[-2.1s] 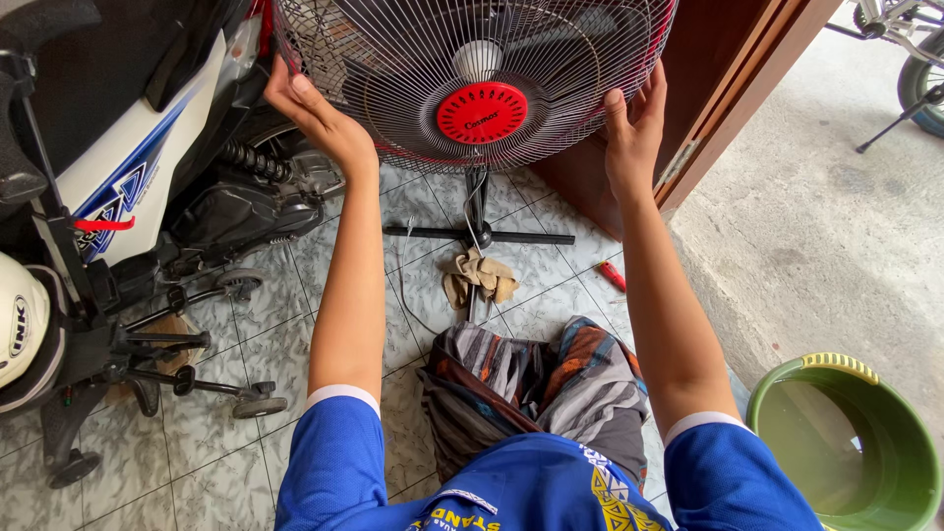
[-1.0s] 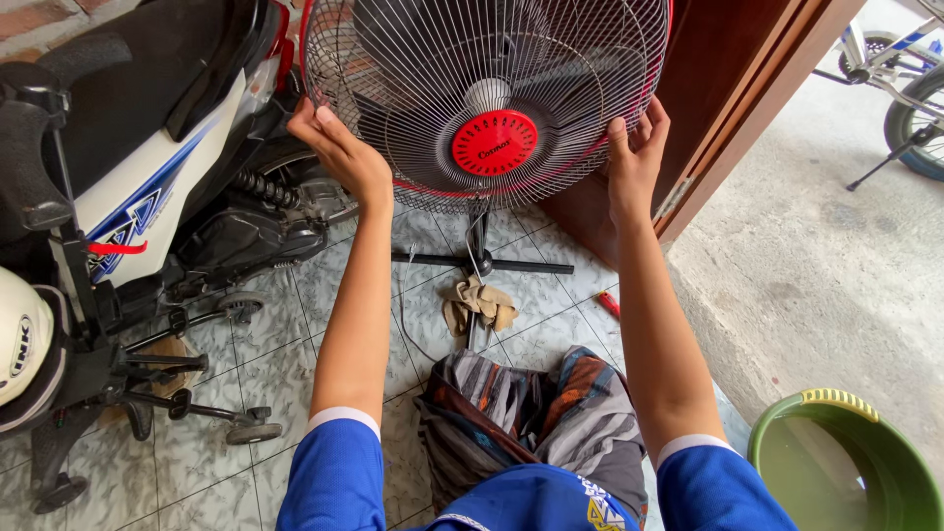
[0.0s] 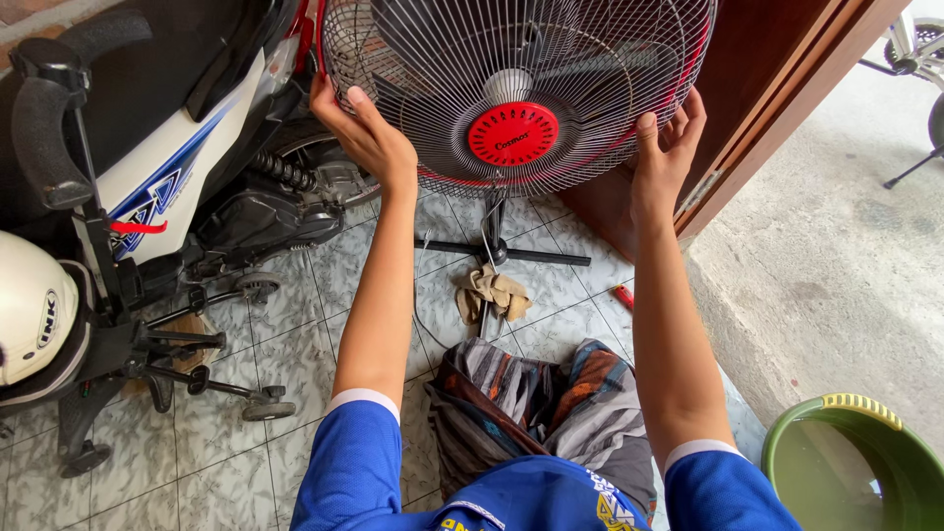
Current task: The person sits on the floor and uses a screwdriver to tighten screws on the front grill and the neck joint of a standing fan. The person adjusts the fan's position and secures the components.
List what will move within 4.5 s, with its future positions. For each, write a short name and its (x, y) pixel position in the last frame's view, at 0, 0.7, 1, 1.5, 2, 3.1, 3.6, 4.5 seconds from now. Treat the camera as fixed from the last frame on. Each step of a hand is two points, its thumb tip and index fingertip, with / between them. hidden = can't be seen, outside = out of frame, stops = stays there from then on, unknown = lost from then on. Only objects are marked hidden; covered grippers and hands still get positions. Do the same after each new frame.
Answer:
left hand: (352, 92)/(338, 76) (355, 93)/(317, 61) (369, 93)/(323, 63) (376, 90)/(321, 64) (379, 93)/(328, 63) (376, 102)/(326, 70) (353, 104)/(327, 76) (415, 178)/(428, 155)
right hand: (646, 114)/(687, 87) (644, 108)/(687, 78) (652, 105)/(690, 75) (659, 104)/(689, 79) (679, 100)/(691, 79) (690, 94)/(683, 69) (703, 104)/(720, 85) (700, 109)/(711, 87)

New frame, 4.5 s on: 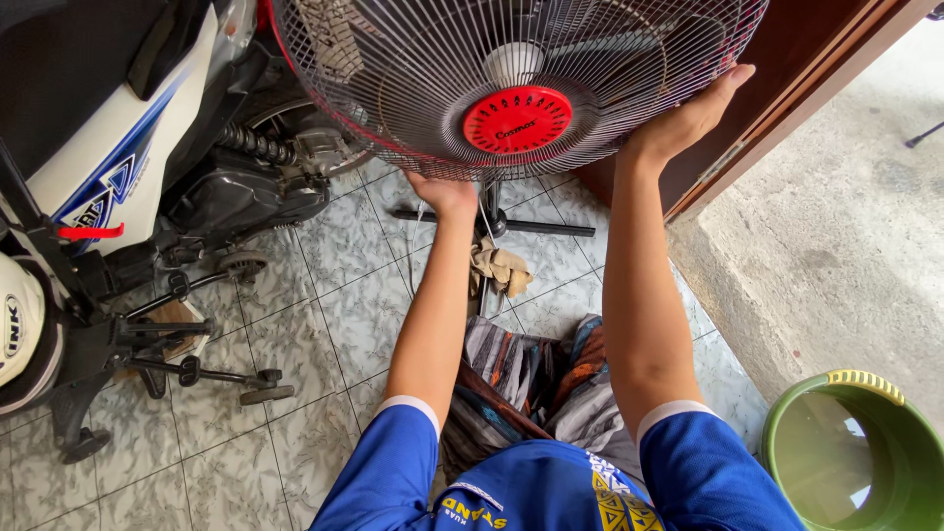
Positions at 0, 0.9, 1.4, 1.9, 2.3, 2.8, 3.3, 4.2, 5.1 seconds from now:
standing fan with red-trimmed wire grill: (515, 78) (499, 76) (496, 80) (502, 79) (512, 74) (513, 81) (511, 88) (494, 91) (463, 79)
left hand: (403, 155)/(418, 126) (436, 151)/(450, 122) (431, 152)/(447, 120) (395, 163)/(409, 132) (309, 105)/(274, 56) (338, 43)/outside (325, 32)/outside (356, 164)/(317, 124) (537, 279)/(537, 279)
right hand: (740, 85)/(754, 54) (736, 83)/(687, 75) (731, 84)/(691, 57) (736, 81)/(694, 62) (748, 75)/(722, 39) (764, 32)/outside (752, 50)/(736, 13) (671, 120)/(683, 62) (635, 253)/(637, 246)

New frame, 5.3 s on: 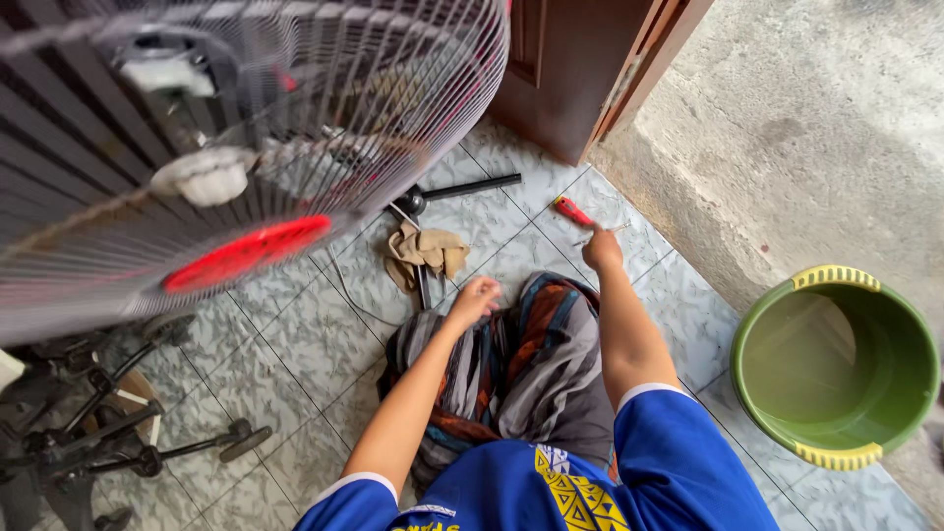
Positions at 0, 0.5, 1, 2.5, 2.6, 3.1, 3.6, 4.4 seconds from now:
red screwdriver handle: (574, 212) (574, 212) (574, 212) (480, 270) (474, 278) (457, 328) (438, 344) (426, 368)
metal screwdriver shaft: (611, 230) (611, 230) (611, 230) hidden hidden hidden (479, 325) (478, 326)
left hand: (504, 282)/(504, 280) (522, 288)/(520, 287) (521, 291)/(519, 289) (471, 283)/(463, 263) (465, 284)/(456, 265) (449, 336)/(448, 317) (446, 362)/(448, 339) (437, 383)/(432, 365)
right hand: (588, 240)/(585, 219) (581, 255)/(579, 251) (572, 263)/(573, 258) (491, 277)/(507, 274) (479, 287)/(500, 287) (449, 328)/(465, 333) (485, 308)/(465, 318) (510, 321)/(490, 336)

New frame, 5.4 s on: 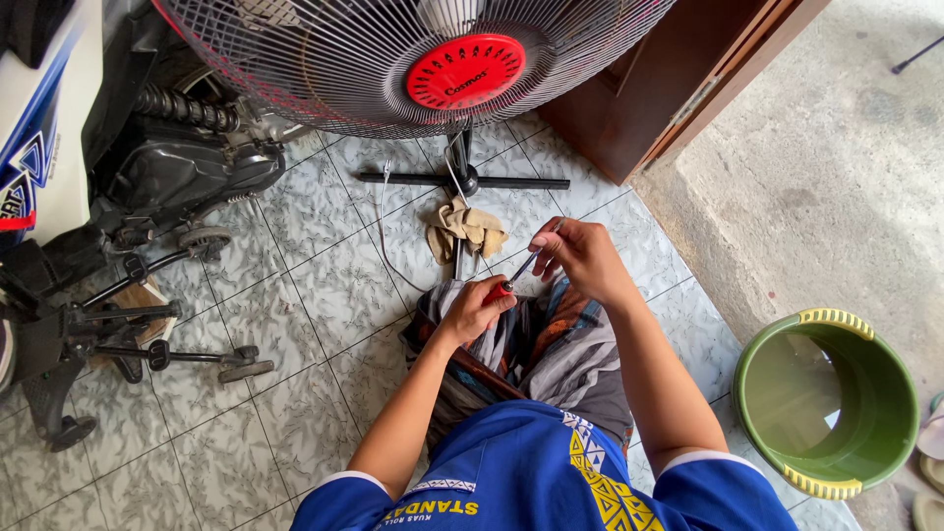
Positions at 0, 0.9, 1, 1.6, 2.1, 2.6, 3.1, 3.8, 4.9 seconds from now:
standing fan with red-trimmed wire grill: (454, 44) (454, 44) (454, 44) (454, 44) (454, 44) (436, 37) (437, 35) (439, 45) (436, 48)
red screwdriver handle: (497, 294) (488, 302) (490, 299) (503, 266) (557, 223) (567, 148) (568, 130) hidden hidden
metal screwdriver shaft: (524, 267) (517, 264) (516, 261) (526, 197) (531, 177) (511, 138) (517, 126) hidden hidden
left hand: (515, 297)/(510, 299) (496, 284)/(502, 287) (495, 278)/(503, 279) (483, 243)/(494, 241) (441, 150)/(432, 125) (448, 143)/(443, 124) (433, 143)/(440, 121) (431, 135)/(445, 126) (428, 135)/(450, 125)
right hand: (539, 236)/(536, 249) (522, 250)/(518, 262) (513, 256)/(510, 256) (506, 249)/(504, 233) (548, 225)/(539, 199) (543, 153)/(534, 133) (543, 135)/(527, 118) (541, 126)/(531, 114) (543, 111)/(547, 93)

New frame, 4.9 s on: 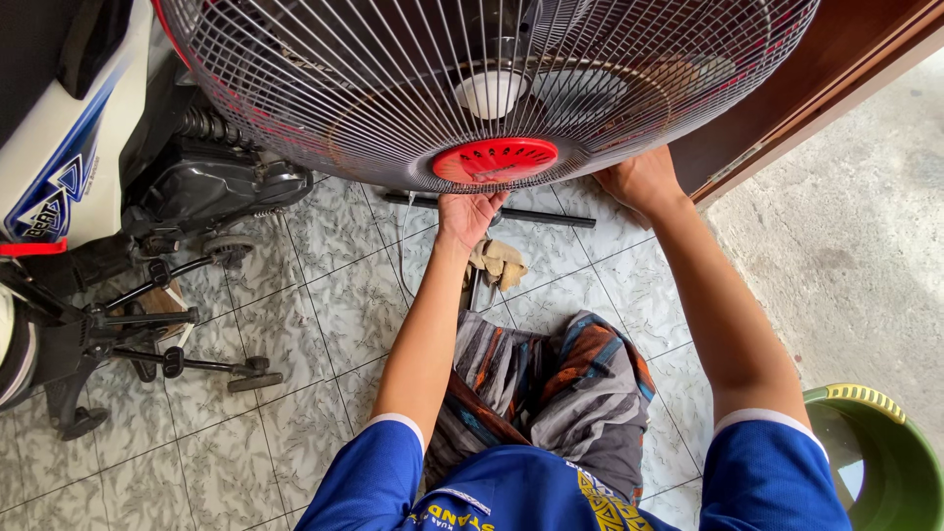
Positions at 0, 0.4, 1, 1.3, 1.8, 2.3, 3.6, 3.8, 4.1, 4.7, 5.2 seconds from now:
left hand: (461, 164)/(484, 155) (460, 166)/(482, 153) (455, 165)/(480, 152) (459, 167)/(480, 150) (455, 165)/(481, 151) (457, 166)/(478, 150) (458, 169)/(478, 151) (458, 169)/(479, 152) (458, 170)/(480, 153) (462, 171)/(464, 151) (463, 183)/(454, 181)
right hand: (586, 157)/(593, 139) (590, 169)/(583, 149) (589, 179)/(581, 160) (595, 166)/(583, 153) (602, 182)/(589, 157) (597, 178)/(591, 155) (614, 153)/(611, 163) (610, 178)/(607, 158) (617, 154)/(613, 168) (612, 167)/(607, 161) (611, 174)/(608, 155)

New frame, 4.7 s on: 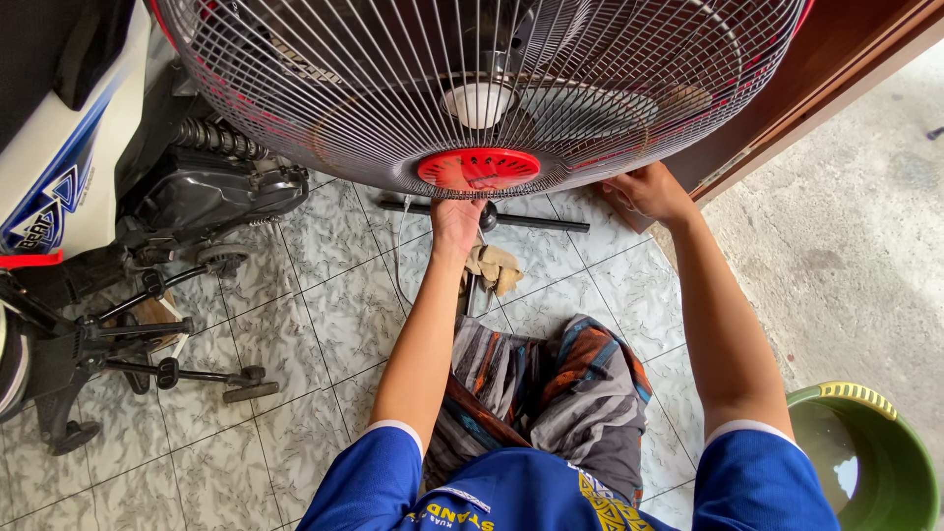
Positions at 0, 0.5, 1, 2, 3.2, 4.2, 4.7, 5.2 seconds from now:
standing fan with red-trimmed wire grill: (478, 103) (475, 107) (473, 109) (469, 108) (408, 114) (400, 102) (475, 95) (463, 81)
red screwdriver handle: hidden hidden hidden hidden (632, 192) (634, 183) (630, 196) (616, 180)
left hand: (458, 181)/(460, 161) (459, 192)/(451, 190) (463, 192)/(452, 175) (465, 190)/(454, 177) (432, 200)/(447, 192) (438, 196)/(441, 182) (468, 198)/(467, 194) (470, 192)/(457, 170)
right hand: (605, 176)/(600, 169) (604, 182)/(600, 164) (609, 180)/(602, 162) (606, 168)/(608, 165) (611, 189)/(612, 153) (613, 184)/(619, 156) (610, 197)/(623, 176) (605, 192)/(620, 175)

